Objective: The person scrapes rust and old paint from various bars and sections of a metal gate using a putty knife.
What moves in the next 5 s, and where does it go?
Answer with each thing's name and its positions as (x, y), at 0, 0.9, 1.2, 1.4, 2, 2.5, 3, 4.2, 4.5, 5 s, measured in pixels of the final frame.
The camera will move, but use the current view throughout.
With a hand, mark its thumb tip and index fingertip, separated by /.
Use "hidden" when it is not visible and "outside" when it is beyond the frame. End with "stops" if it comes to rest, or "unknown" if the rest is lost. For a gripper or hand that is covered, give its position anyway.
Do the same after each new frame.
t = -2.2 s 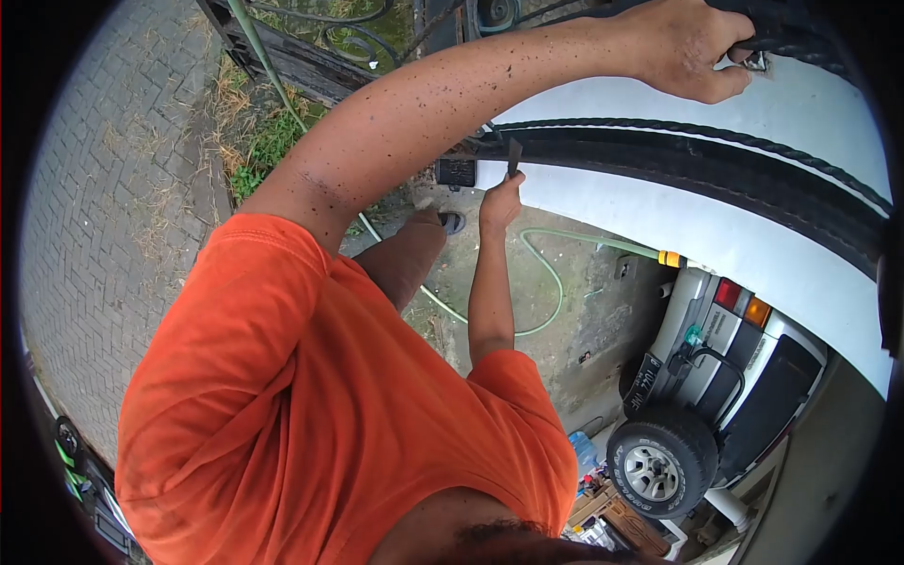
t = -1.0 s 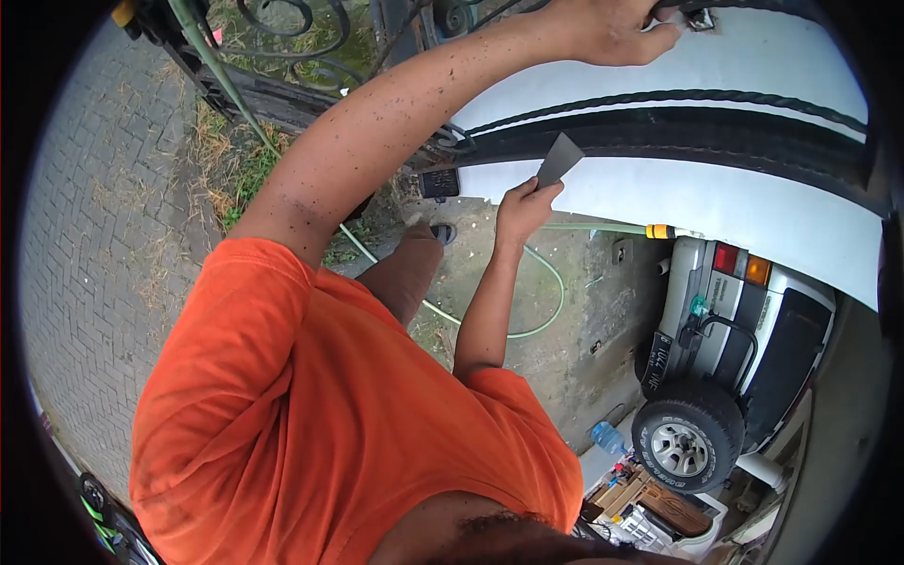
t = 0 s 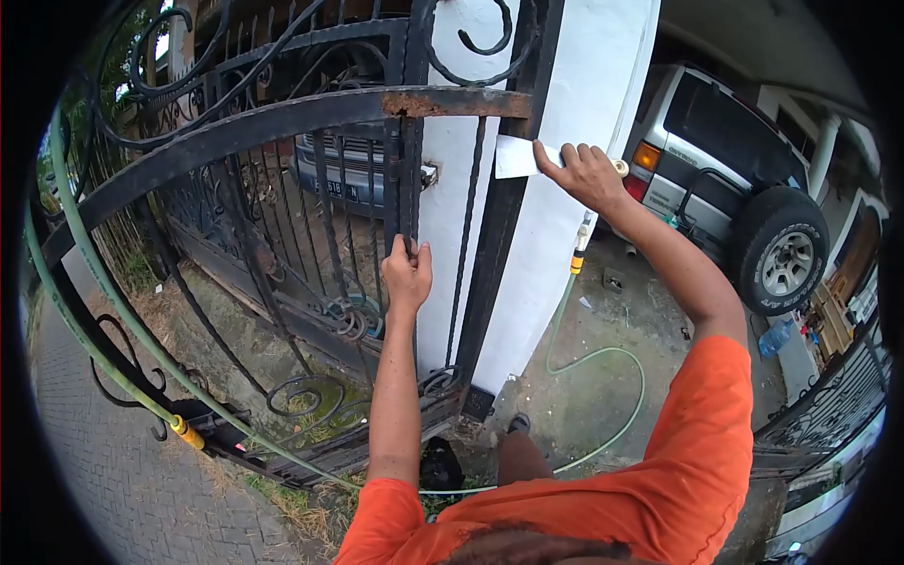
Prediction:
metal putty knife: (534, 160) (538, 126) (540, 123) (553, 122) (502, 120) (477, 115) (490, 135) (526, 102) (601, 21) (581, 11)
black wrought-iron gate leaf: (304, 247) (352, 319) (362, 325) (360, 327) (357, 323) (348, 315) (334, 287) (280, 239) (280, 233) (292, 215)
right hand: (570, 152)/(541, 137) (572, 135)/(569, 129) (567, 127)/(563, 120) (580, 130)/(572, 121) (516, 114)/(510, 107) (509, 121)/(503, 115) (521, 139)/(506, 126) (573, 118)/(560, 106) (640, 58)/(611, 14) (600, 41)/(595, 17)

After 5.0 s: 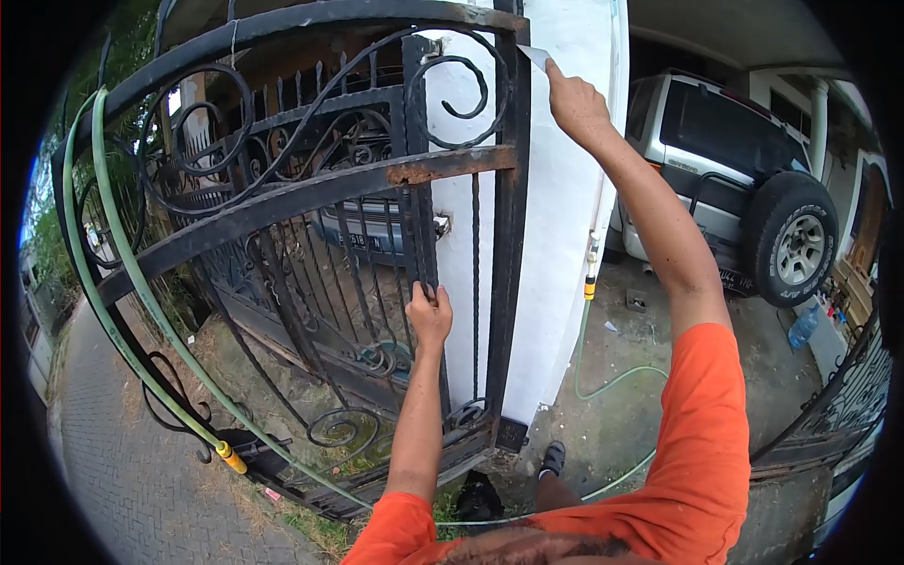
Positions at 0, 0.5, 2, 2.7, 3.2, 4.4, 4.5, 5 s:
metal putty knife: (541, 61) (542, 49) (551, 105) (602, 28) (589, 183) outside outside outside
black wrought-iron gate leaf: (325, 268) (327, 273) (326, 274) (328, 270) (322, 315) (332, 363) stops
left hand: (439, 286)/(432, 296) (438, 288)/(431, 295) (437, 288)/(432, 298) (437, 288)/(432, 294) (440, 293)/(430, 295) outside outside outside
right hand: (562, 85)/(555, 62) (559, 79)/(556, 53) (533, 70)/(538, 56) (546, 16)/(548, 16) (596, 205)/(597, 200) outside outside outside

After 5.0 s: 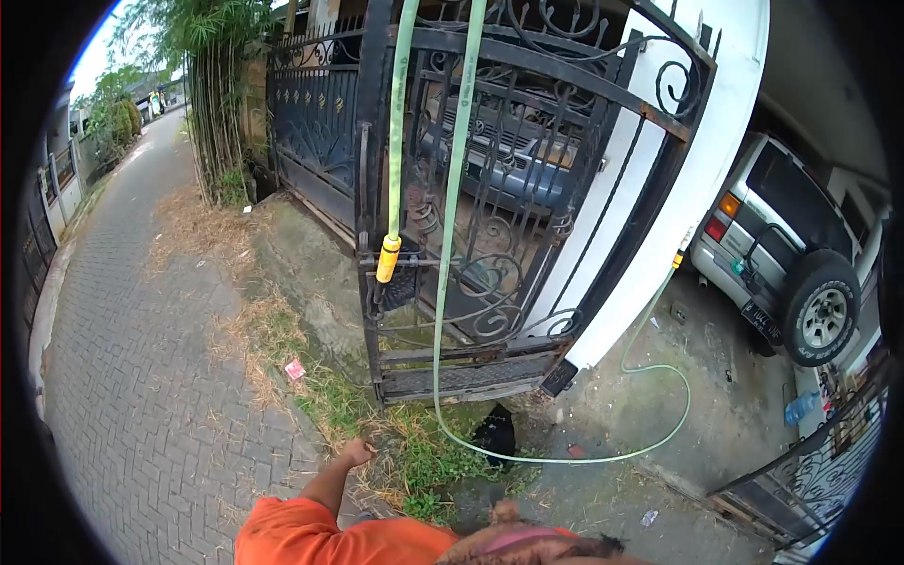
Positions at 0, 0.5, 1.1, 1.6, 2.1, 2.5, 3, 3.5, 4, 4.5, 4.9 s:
metal putty knife: (503, 515) (407, 470) (444, 188) (367, 106) (416, 58) (469, 88) (473, 93) (476, 89) (515, 93) (489, 93) (468, 93)
black wrought-iron gate leaf: (501, 198) (501, 198) (527, 195) (593, 224) (601, 267) (603, 283) (598, 305) (564, 350) (553, 374) (496, 403) (507, 407)
left hand: (373, 456)/(372, 447) (327, 400)/(325, 398) (363, 222)/(367, 212) (375, 294)/(381, 259) (375, 357)/(397, 305) (360, 409)/(390, 406) (302, 407)/(303, 405) (305, 386)/(300, 388) (296, 399)/(295, 403) (263, 392)/(261, 397) (273, 387)/(270, 392)
right hand: (493, 503)/(491, 505) (413, 472)/(412, 473) (434, 210)/(446, 192) (361, 110)/(362, 97) (411, 104)/(406, 18) (471, 129)/(460, 25) (470, 121)/(496, 45) (460, 122)/(506, 71) (491, 134)/(553, 118) (409, 120)/(466, 104) (476, 111)/(503, 64)

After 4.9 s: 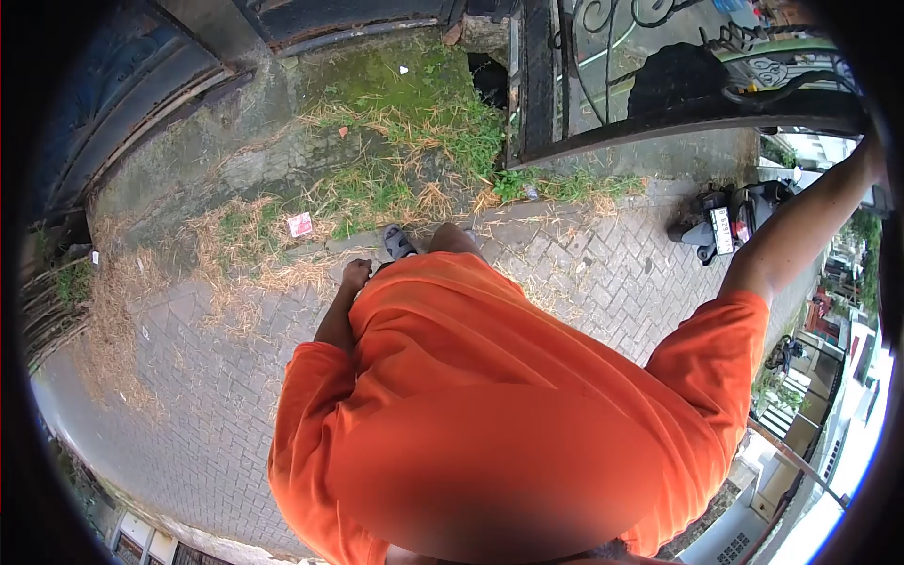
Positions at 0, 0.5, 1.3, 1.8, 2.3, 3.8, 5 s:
metal putty knife: hidden hidden (844, 187) (722, 134) (676, 162) (647, 142) (670, 169)
black wrought-iron gate leaf: (650, 64) (783, 44) (782, 44) (780, 60) (803, 86) (755, 81) (831, 165)
left hand: (370, 257)/(369, 265) (382, 207)/(374, 209) (775, 86)/(760, 78) (769, 88)/(751, 84) unknown

